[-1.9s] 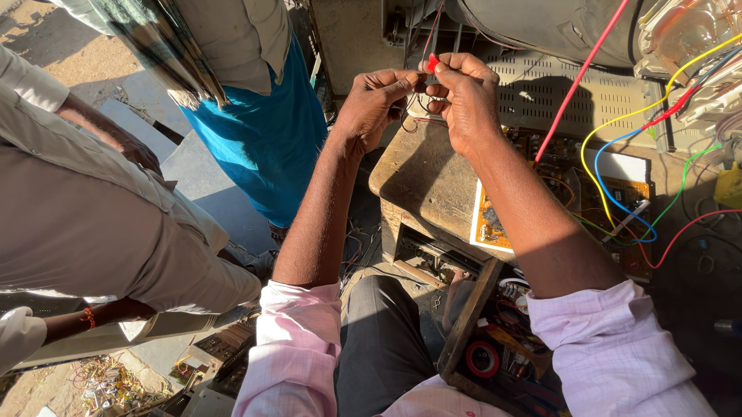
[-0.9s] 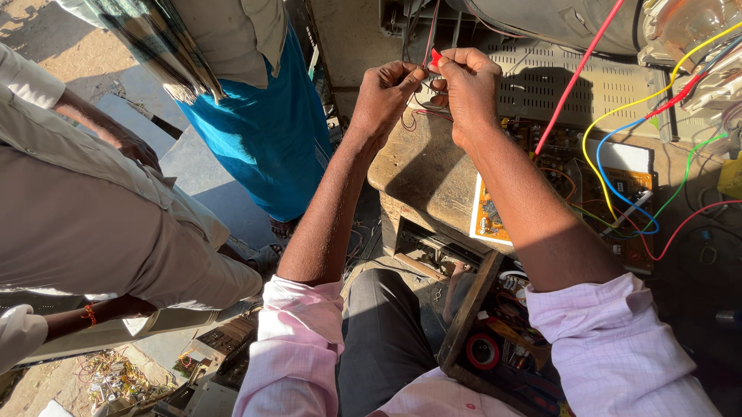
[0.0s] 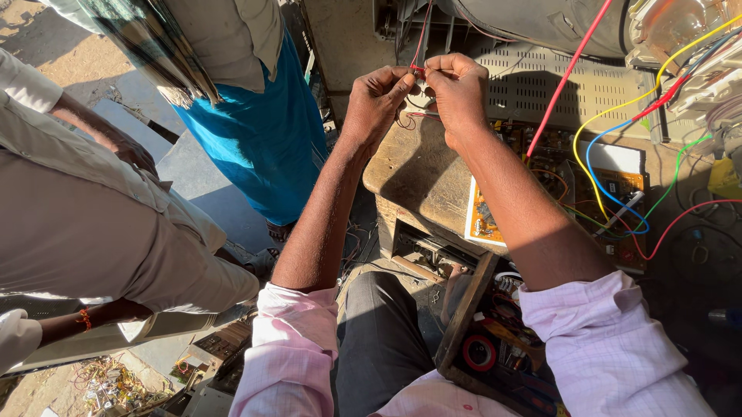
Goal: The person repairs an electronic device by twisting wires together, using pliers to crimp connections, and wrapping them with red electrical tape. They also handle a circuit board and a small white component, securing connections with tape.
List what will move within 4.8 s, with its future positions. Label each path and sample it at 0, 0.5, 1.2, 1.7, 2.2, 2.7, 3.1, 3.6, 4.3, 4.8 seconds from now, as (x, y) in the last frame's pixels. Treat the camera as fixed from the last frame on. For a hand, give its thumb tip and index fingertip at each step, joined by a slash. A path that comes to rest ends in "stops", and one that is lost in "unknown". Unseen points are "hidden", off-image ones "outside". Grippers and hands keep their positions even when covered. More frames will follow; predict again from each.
left hand: (411, 78)/(417, 79) (409, 85)/(404, 72) (411, 89)/(407, 72) (409, 90)/(401, 81) (407, 88)/(406, 77) (406, 85)/(407, 77) (406, 78)/(405, 73) (408, 79)/(406, 79) (409, 75)/(405, 70) (405, 70)/(410, 78)

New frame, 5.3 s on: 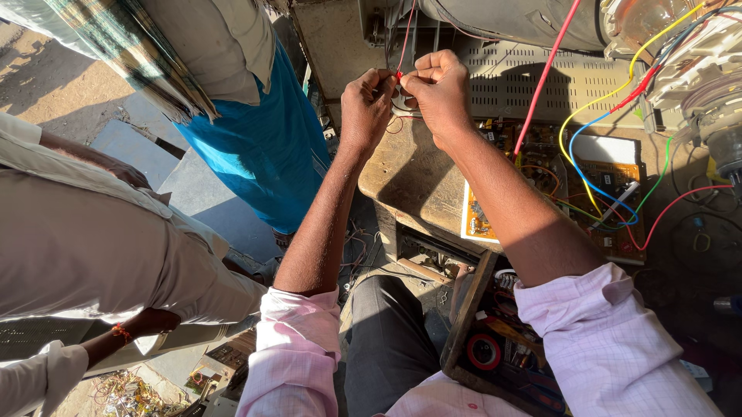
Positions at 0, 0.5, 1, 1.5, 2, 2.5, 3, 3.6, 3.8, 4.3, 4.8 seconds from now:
right hand: (406, 78)/(418, 62) (404, 76)/(412, 65) (404, 76)/(411, 68) (413, 73)/(429, 65) (422, 67)/(423, 61) (413, 69)/(428, 62) (419, 70)/(432, 55) (410, 75)/(425, 58) (411, 75)/(424, 64) (417, 71)/(431, 64) (414, 69)/(432, 57)

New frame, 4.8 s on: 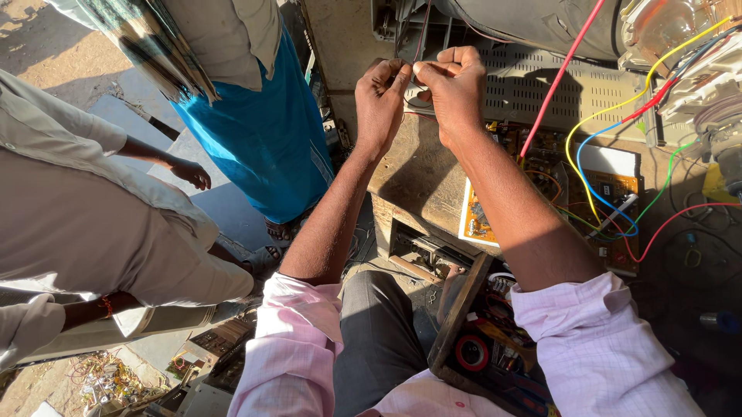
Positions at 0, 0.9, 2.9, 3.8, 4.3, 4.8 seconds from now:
left hand: (408, 68)/(410, 68) (413, 74)/(413, 66) (375, 100)/(364, 119) (404, 114)/(370, 130) (370, 122)/(356, 106) unknown
right hand: (421, 68)/(439, 57) (427, 63)/(442, 53) (590, 410)/(611, 405) outside outside (570, 413)/(599, 405)

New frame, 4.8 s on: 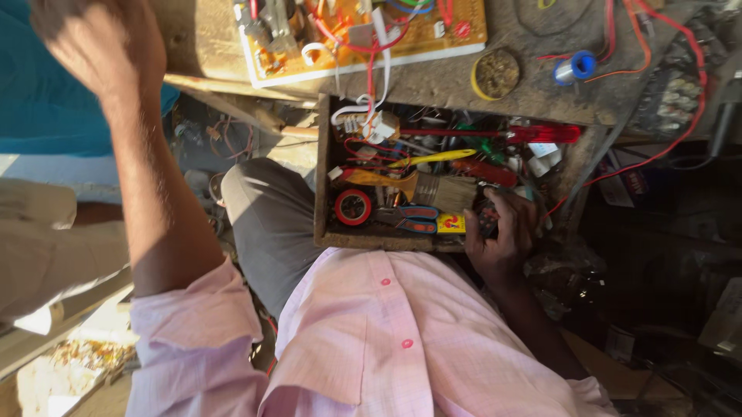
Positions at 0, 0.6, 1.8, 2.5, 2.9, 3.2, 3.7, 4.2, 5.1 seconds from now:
small circuit board with white socket: (377, 127) (377, 127) (401, 132) (448, 240) (456, 228) (463, 197) (400, 204) (367, 159) (437, 41)
round yellow flux tin: (495, 74) (495, 81) (550, 20) stops
right hand: (470, 205)/(489, 189) (470, 95)/(513, 48) (416, 126)/(432, 114) (499, 194)/(476, 181) (479, 238)/(510, 180) (465, 186)/(491, 156) (500, 145)/(501, 105) outside (442, 71)/(432, 60)

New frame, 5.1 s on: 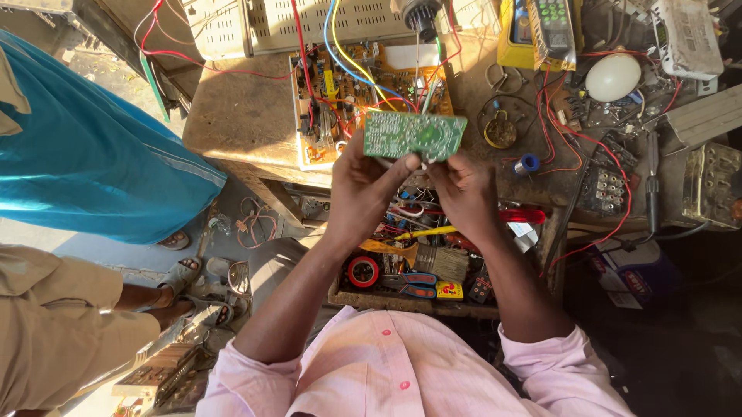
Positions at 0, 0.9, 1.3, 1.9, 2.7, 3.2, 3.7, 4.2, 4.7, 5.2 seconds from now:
small circuit board with white socket: (415, 136) (417, 100) (423, 98) (410, 96) (415, 99) (414, 101) (416, 104) (415, 107) stops
round yellow flux tin: (500, 132) (500, 132) (498, 133) (497, 135) (457, 145) (469, 140) (476, 145) stops
left hand: (413, 162)/(404, 134) (416, 128)/(385, 106) (432, 144)/(435, 122) (428, 143)/(426, 137) (437, 144)/(428, 139) (433, 141)/(427, 138) (421, 143)/(418, 141) stops
right hand: (429, 167)/(422, 159) (442, 158)/(441, 144) (441, 140)/(441, 128) (480, 150)/(520, 128) (448, 166)/(472, 122) (450, 162)/(481, 122) (474, 125)/(492, 92) (454, 108)/(458, 87) (453, 111)/(458, 90) (466, 114)/(480, 82)

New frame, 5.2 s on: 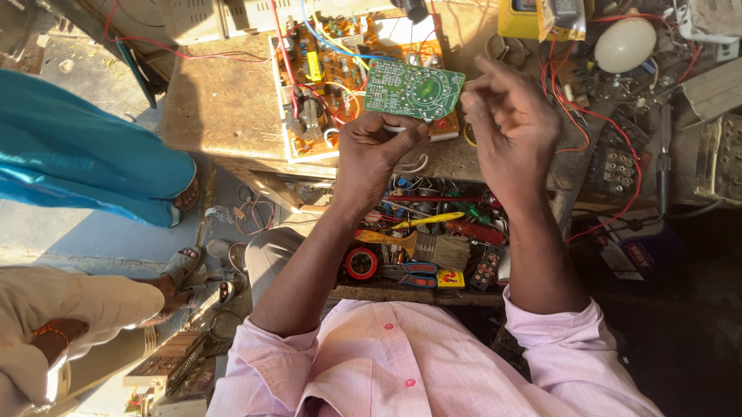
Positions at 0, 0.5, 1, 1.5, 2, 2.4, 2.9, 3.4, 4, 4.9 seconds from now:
small circuit board with white socket: (414, 90) (363, 92) (424, 95) (429, 99) stops
soldering iron: (663, 162) (663, 162) (693, 183) (562, 212) (521, 199) (517, 200) (510, 196) (505, 196) stops
left hand: (417, 131)/(419, 129) (386, 130)/(382, 131) (427, 133)/(429, 132) (435, 134)/(433, 127) (435, 136)/(435, 134) (437, 136)/(437, 131) stops
right hand: (467, 95)/(482, 58) (660, 207)/(701, 209) (700, 199)/(711, 204) (596, 242)/(610, 240) (543, 223)/(568, 217) (538, 221)/(561, 217) (538, 220)/(554, 210) (529, 223)/(547, 215) (521, 227)/(541, 216) (523, 227)/(544, 219)

